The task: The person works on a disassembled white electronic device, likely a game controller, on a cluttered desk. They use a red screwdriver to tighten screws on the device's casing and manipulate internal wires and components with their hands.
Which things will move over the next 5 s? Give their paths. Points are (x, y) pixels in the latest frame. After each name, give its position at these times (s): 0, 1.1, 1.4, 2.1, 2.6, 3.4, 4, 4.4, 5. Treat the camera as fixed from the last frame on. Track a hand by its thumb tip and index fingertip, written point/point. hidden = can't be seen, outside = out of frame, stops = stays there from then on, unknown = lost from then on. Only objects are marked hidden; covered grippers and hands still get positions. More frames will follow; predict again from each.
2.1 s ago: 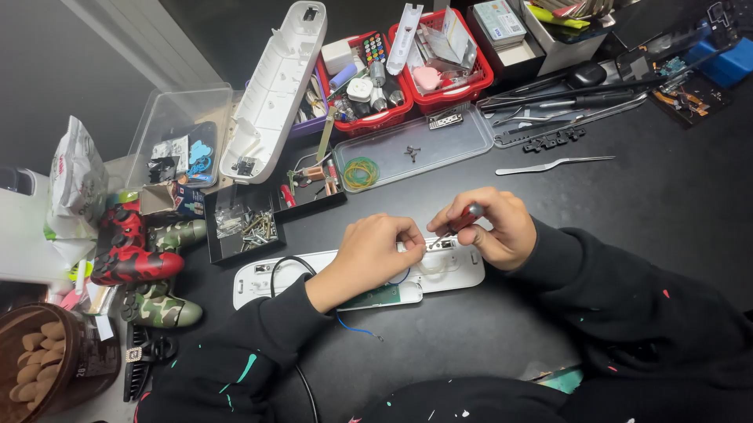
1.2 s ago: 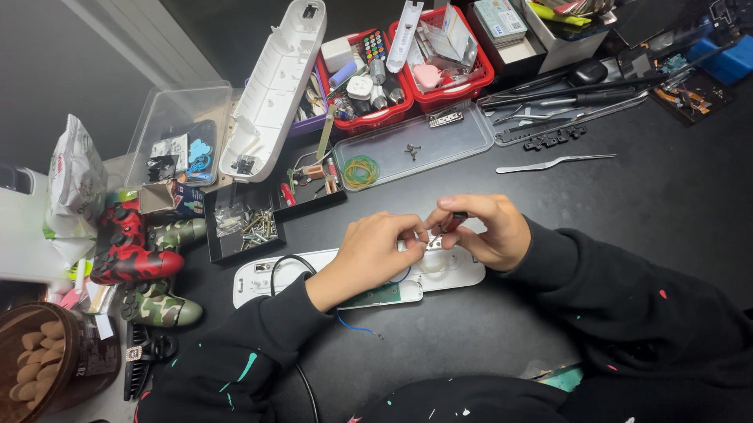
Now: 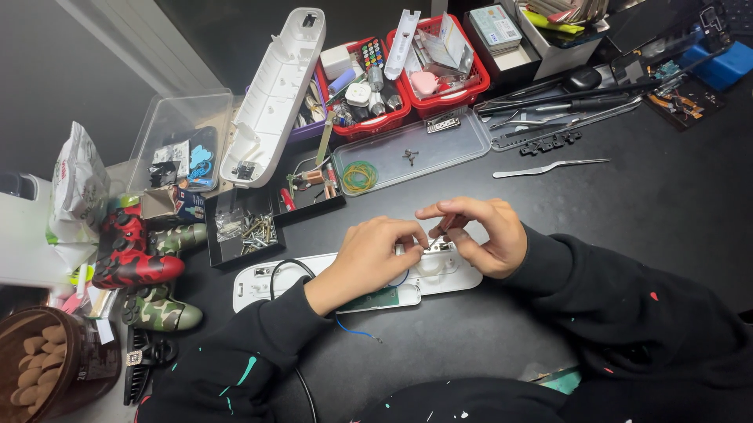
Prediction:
right hand: (449, 228)/(439, 206) (432, 244)/(441, 221) (437, 247)/(435, 224) (438, 242)/(440, 227) (448, 231)/(443, 215) (448, 235)/(441, 221) (447, 240)/(441, 223) (436, 242)/(444, 226) (439, 236)/(439, 214)

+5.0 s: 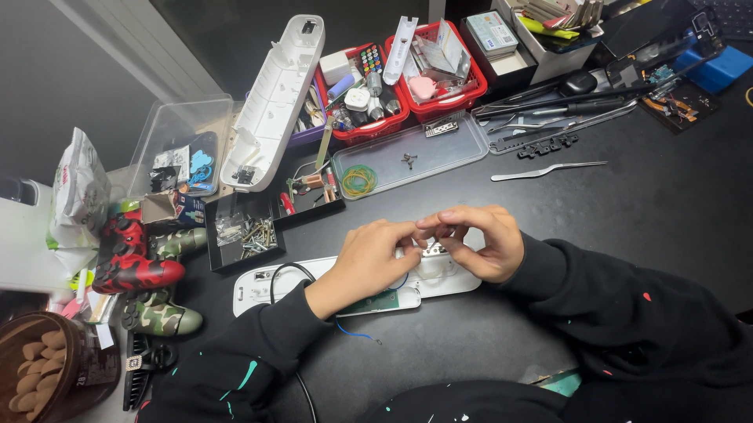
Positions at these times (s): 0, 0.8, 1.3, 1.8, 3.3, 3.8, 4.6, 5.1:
red screwdriver: (441, 230) (461, 200) (421, 210) (393, 217) (401, 199) (394, 224) stops
white device base with green circuit board: (358, 283) (358, 283) (354, 283) (356, 283) (400, 279) (393, 280) stops
thin blue wire: (353, 334) (353, 334) (353, 334) (353, 334) (353, 334) (353, 334) (347, 294) (344, 271)
left hand: (418, 252)/(421, 250) (417, 255)/(421, 250) (371, 313)/(399, 255) (369, 313)/(399, 252) (429, 306)/(444, 244) (337, 295)/(339, 265) (366, 287)/(370, 285) (355, 251)/(350, 246)
right hand: (437, 238)/(437, 216) (460, 204)/(477, 174) (405, 213)/(398, 203) (396, 213)/(374, 216) (393, 202)/(387, 201) (390, 231)/(382, 225) stops

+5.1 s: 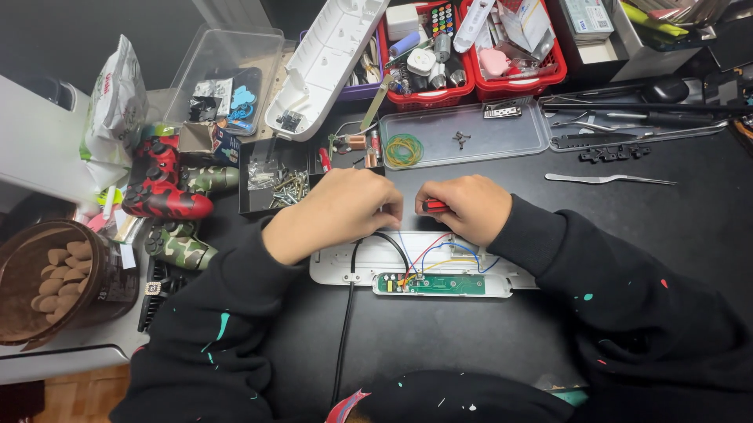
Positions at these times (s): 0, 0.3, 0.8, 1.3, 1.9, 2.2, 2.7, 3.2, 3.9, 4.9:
red screwdriver: (437, 206) (435, 205) (400, 230) (369, 211) (376, 207) (376, 209) (374, 213) (373, 212) (377, 213) (361, 231)
white device base with green circuit board: (429, 262) (429, 262) (414, 263) (399, 266) stops
thin blue wire: (402, 246) (395, 248) (375, 251) (368, 250) (367, 242) (367, 242) (366, 245) (365, 245) (373, 244) hidden
left hand: (396, 224)/(391, 218) (367, 228)/(369, 227) (337, 244)/(350, 242) (342, 238)/(341, 239) (348, 224)/(349, 229) (348, 226)/(350, 230) (348, 225)/(342, 228) (347, 225)/(338, 226) (349, 250)/(350, 242) (339, 274)/(328, 262)
right hand: (429, 210)/(425, 205) (430, 211)/(424, 205) (389, 219)/(387, 219) (377, 217)/(367, 207) (357, 222)/(365, 220) (355, 228)/(362, 226) (351, 233)/(359, 229) (349, 234)/(359, 228) (365, 225)/(369, 218) (357, 239)/(353, 228)

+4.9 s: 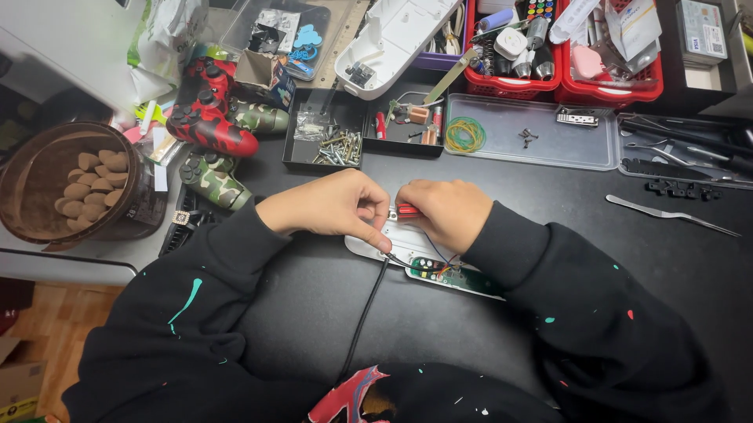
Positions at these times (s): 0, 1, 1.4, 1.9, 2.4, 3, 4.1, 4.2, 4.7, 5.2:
red screwdriver: (409, 211) (408, 212) (408, 214) (408, 219) (408, 223) (409, 218) (427, 193) (427, 192) (434, 194) (433, 202)
left hand: (388, 253)/(377, 236) (394, 238)/(384, 235) (396, 229)/(395, 211) (387, 199)/(394, 197) (393, 209)/(398, 209) (396, 213)/(396, 210) (405, 218)/(403, 217) stops
right hand: (404, 219)/(402, 207) (412, 220)/(407, 209) (413, 221)/(410, 211) (414, 224)/(411, 213) (417, 225)/(415, 217) (413, 225)/(413, 214) (405, 211)/(406, 185) (410, 204)/(410, 181) (417, 208)/(418, 183) (415, 215)/(415, 191)

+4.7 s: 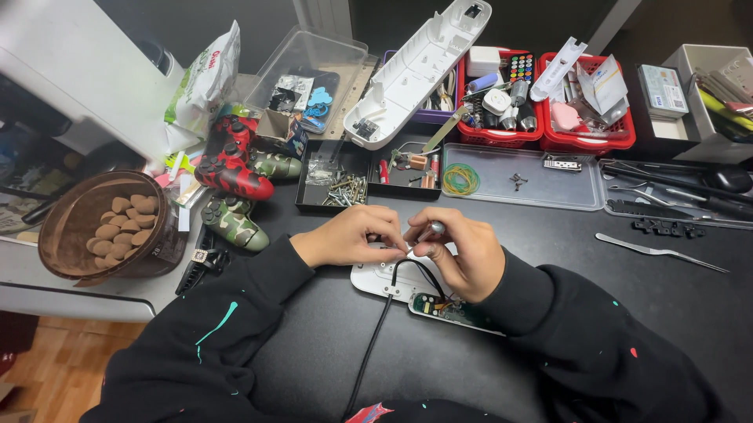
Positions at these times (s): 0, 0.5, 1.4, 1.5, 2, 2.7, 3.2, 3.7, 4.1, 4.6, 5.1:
red screwdriver: (431, 231) (430, 239) (417, 240) (416, 239) (419, 242) (418, 237) (420, 244) (418, 238) (424, 243) (420, 235) (420, 242)
right hand: (415, 244)/(416, 222) (413, 251)/(413, 229) (408, 248)/(391, 215) (415, 245)/(395, 215) (407, 250)/(410, 228) (413, 243)/(403, 215) (413, 248)/(406, 232) (415, 244)/(405, 223) (409, 249)/(410, 231) (422, 241)/(412, 215) (410, 249)/(406, 227)

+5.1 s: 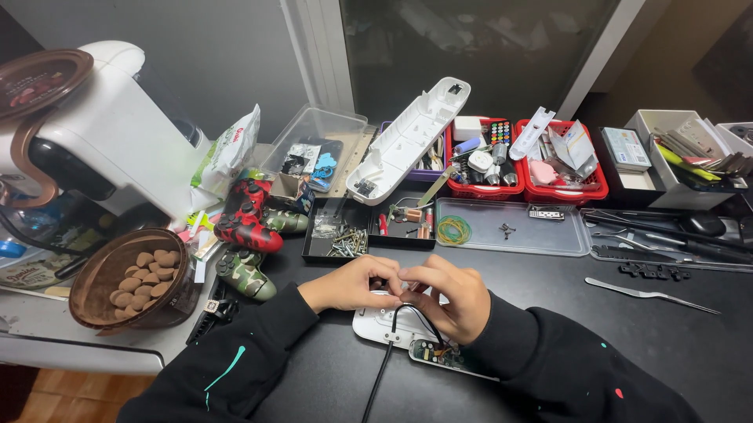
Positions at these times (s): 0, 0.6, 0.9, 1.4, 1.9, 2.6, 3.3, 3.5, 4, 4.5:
left hand: (401, 304)/(401, 302) (403, 304)/(396, 305) (400, 305)/(395, 304) (401, 304)/(396, 304) (400, 304)/(389, 304) (400, 304)/(395, 305) (403, 304)/(385, 304) (401, 306)/(389, 305) stops
right hand: (406, 292)/(401, 272) (415, 286)/(402, 260) (406, 293)/(401, 272) (420, 288)/(400, 267) (409, 289)/(401, 266) (403, 293)/(398, 272) (410, 288)/(400, 268) stops

